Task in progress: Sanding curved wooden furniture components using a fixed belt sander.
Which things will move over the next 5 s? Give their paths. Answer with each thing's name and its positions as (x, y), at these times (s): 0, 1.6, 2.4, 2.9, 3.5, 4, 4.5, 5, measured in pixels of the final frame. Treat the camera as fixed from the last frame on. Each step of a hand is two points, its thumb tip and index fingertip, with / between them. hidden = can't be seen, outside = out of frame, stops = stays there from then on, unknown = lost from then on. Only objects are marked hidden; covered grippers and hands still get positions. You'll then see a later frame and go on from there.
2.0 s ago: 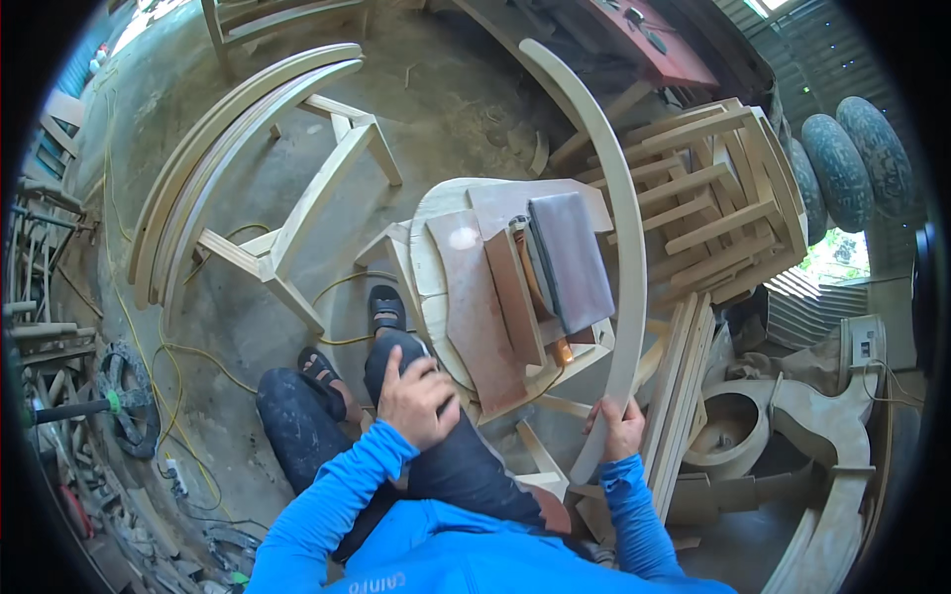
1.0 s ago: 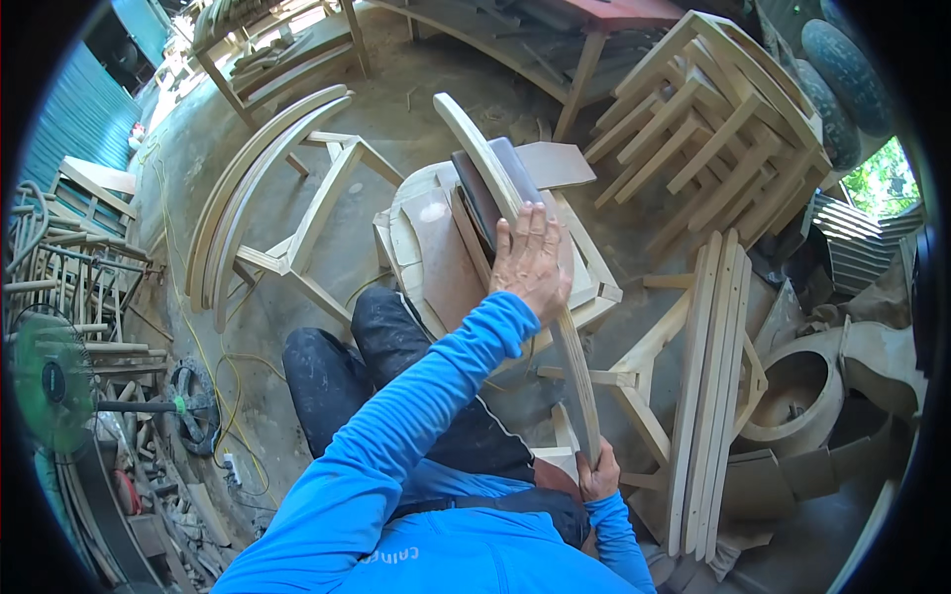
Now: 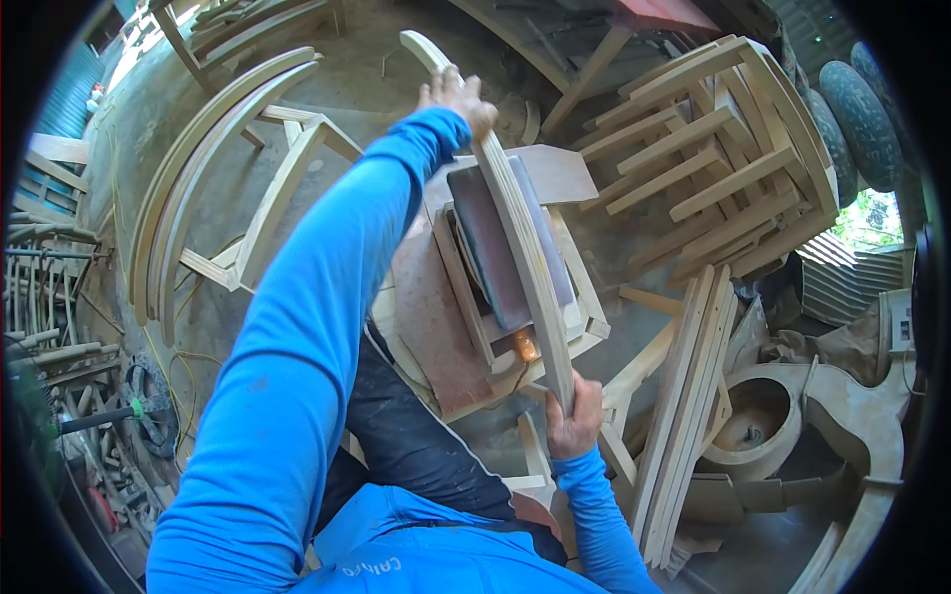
curved wooden rail: (514, 215) (492, 157) (461, 85) (473, 112) (493, 149) (451, 86) (478, 134) (532, 253)
left hand: (484, 106)/(469, 78) (462, 73)/(441, 49) (445, 43)/(415, 27) (467, 71)/(441, 48) (486, 106)/(458, 78) (459, 51)/(420, 50) (467, 87)/(446, 57) (546, 260)/(533, 190)
right hand: (551, 395)/(569, 372) (532, 331)/(554, 299) (489, 176)/(503, 141) (516, 238)/(532, 197) (547, 315)/(560, 273) (484, 155)/(492, 124) (534, 288)/(549, 246) (557, 466)/(576, 443)

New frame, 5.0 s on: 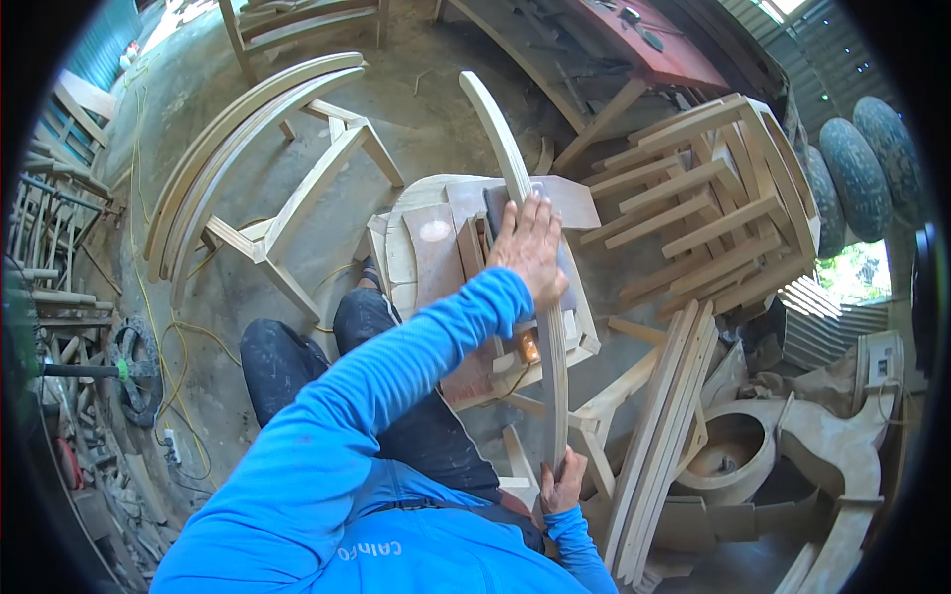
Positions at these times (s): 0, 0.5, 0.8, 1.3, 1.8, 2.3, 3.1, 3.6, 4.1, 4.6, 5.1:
curved wooden rail: (544, 267) (540, 293) (528, 234) (488, 163) (539, 267) (565, 348) (531, 396) (540, 307) (544, 341) (544, 313) (428, 283)
left hand: (556, 273)/(552, 213) (554, 295)/(555, 235) (530, 170)/(522, 122) (496, 117)/(492, 81) (560, 266)/(564, 218) (574, 472)/(602, 430) (563, 345)/(554, 289) (546, 201)/(545, 157) (548, 264)/(546, 214) (548, 232)/(542, 180) (392, 183)/(401, 169)
right hand: (545, 467)/(564, 445) (539, 471)/(556, 452) (541, 390)/(560, 368) (528, 285)/(547, 254) (550, 443)/(565, 419) (547, 528)/(553, 521) (589, 543)/(595, 540) (605, 499)/(613, 492) (600, 517)/(607, 515) (610, 509)/(613, 502) (555, 465)/(563, 462)

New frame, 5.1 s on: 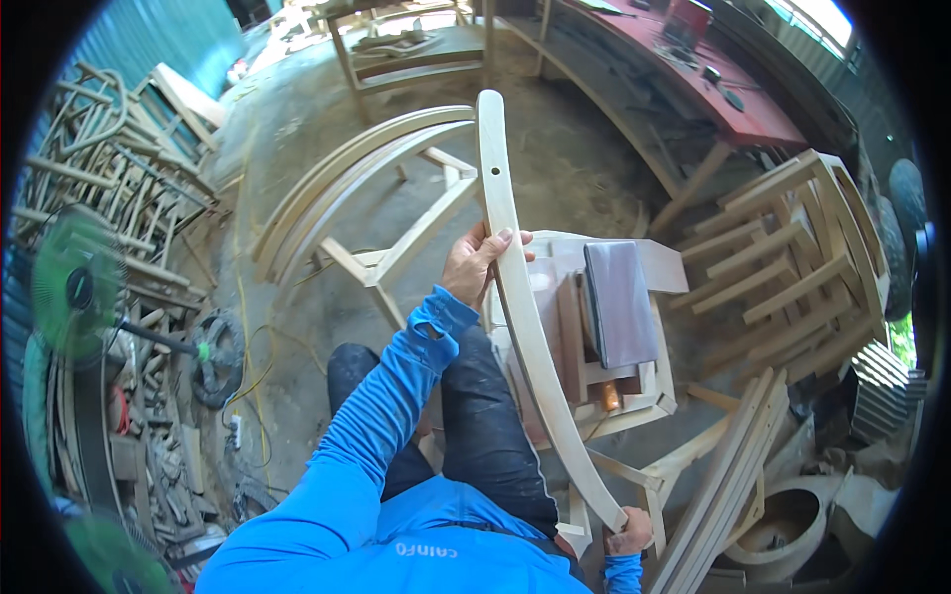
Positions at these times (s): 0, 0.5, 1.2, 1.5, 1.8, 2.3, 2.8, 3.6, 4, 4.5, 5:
curved wooden rail: (526, 327) (482, 346) (469, 339) (493, 351) (522, 359) (595, 400) (632, 423) (684, 499) (668, 436) (678, 444) (647, 387)
left hand: (505, 234)/(512, 223) (402, 272)/(434, 263) (406, 314)/(403, 299) (412, 294)/(421, 287) (478, 298)/(502, 299) (565, 305)/(587, 331) (582, 328)/(611, 331) (667, 375)/(653, 320) (641, 293)/(625, 245) (661, 343)/(643, 287) (621, 238)/(603, 192)
right hand: (613, 515)/(621, 513) (603, 527)/(614, 517) (598, 542)/(590, 539) (586, 532)/(586, 526) (580, 525)/(592, 512) (678, 508)/(695, 503) (773, 554)/(771, 535) unknown

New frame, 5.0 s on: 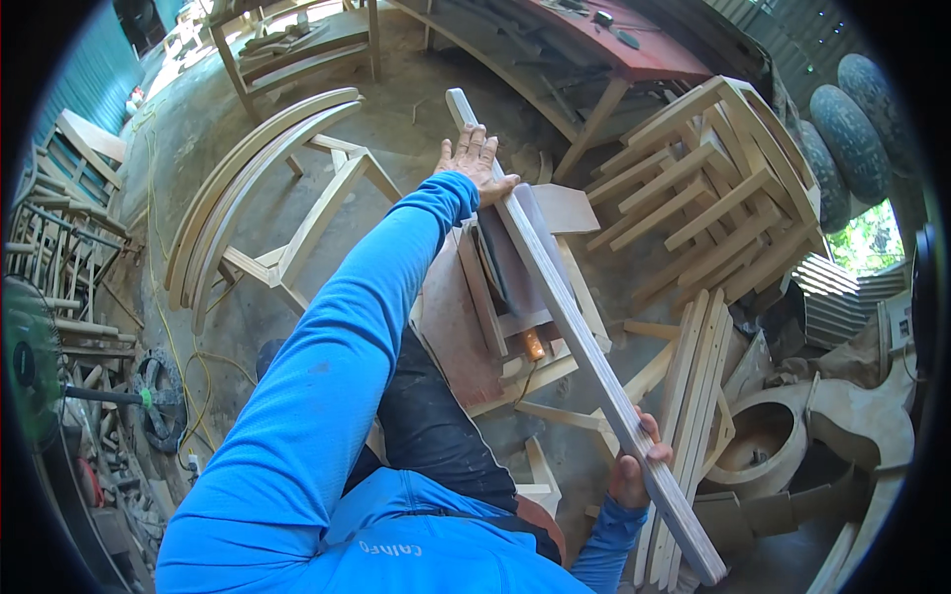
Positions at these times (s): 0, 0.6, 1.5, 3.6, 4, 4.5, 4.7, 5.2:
curved wooden rail: (572, 327) (609, 392) (546, 281) (500, 168) (554, 278) (586, 352) (555, 293) (510, 194)
left hand: (519, 181)/(495, 139) (579, 288)/(552, 233) (522, 154)/(503, 111) (478, 87)/(457, 50) (543, 219)/(518, 172) (584, 312)/(561, 259) (552, 244)/(531, 197) (508, 137)/(493, 97)
right hand: (626, 468)/(649, 461) outside (628, 520)/(647, 498) (574, 356)/(589, 328) (657, 517)/(673, 486) (680, 577)/(694, 559) (649, 528)/(664, 507) (581, 409)/(596, 387)

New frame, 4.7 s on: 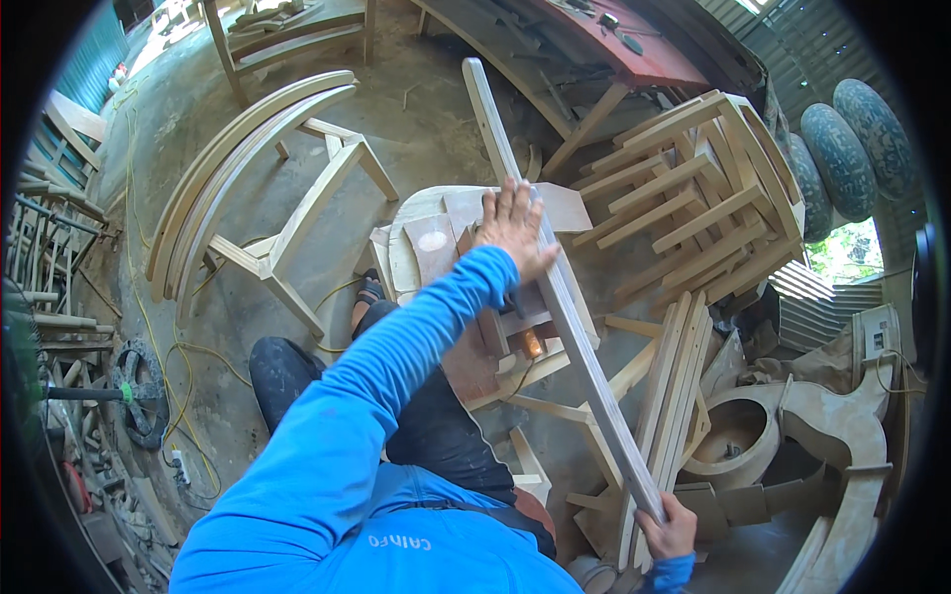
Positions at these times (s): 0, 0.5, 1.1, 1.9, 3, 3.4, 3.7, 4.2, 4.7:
curved wooden rail: (559, 297) (518, 197) (497, 124) (491, 101) (516, 162) (498, 97) (501, 100) (539, 267) (529, 206)
left hand: (556, 248)/(537, 200) (515, 137)/(503, 95) (507, 98)/(464, 67) (511, 111)/(466, 88) (530, 151)/(488, 118) (516, 114)/(474, 80) (524, 145)/(483, 103) (536, 225)/(508, 166) (536, 194)/(508, 148)
right hand: (641, 516)/(655, 496) (580, 407)/(595, 387) (543, 286)/(561, 268) (526, 240)/(540, 223) (567, 354)/(577, 333) (524, 222)/(539, 208) (528, 241)/(543, 224) (616, 503)/(628, 483) (598, 417)/(607, 398)

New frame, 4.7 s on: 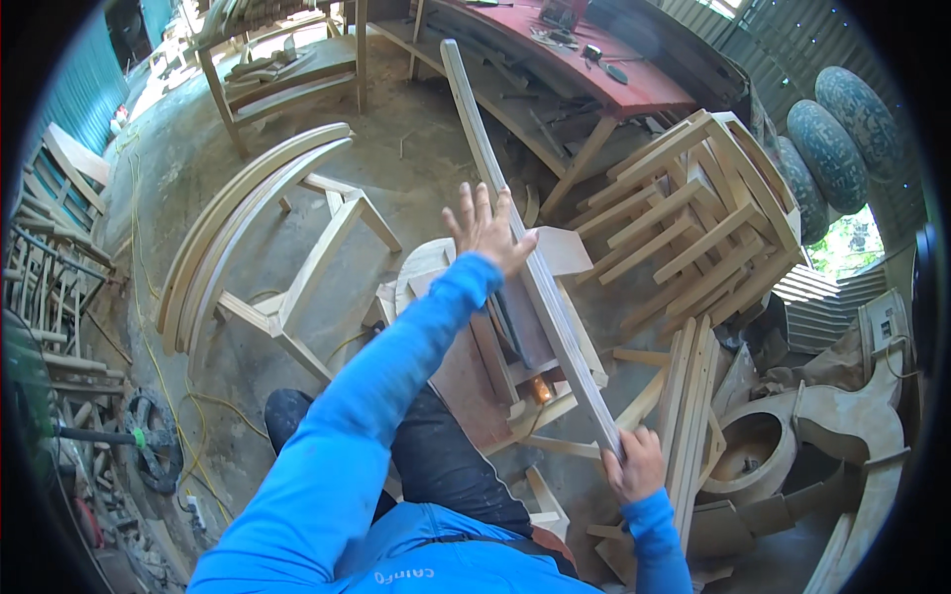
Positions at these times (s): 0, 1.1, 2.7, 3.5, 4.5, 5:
curved wooden rail: (528, 255) (516, 250) (511, 171) (499, 189) (505, 228) (546, 313)
left hand: (533, 242)/(503, 197) outside (450, 119)/(469, 115) (509, 174)/(471, 140) (526, 224)/(503, 175) (569, 320)/(548, 266)
right hand: (609, 452)/(617, 434) (594, 456)/(600, 437) (517, 279)/(530, 256) (551, 336)/(566, 312) (575, 395)/(585, 366) (606, 491)/(619, 462)

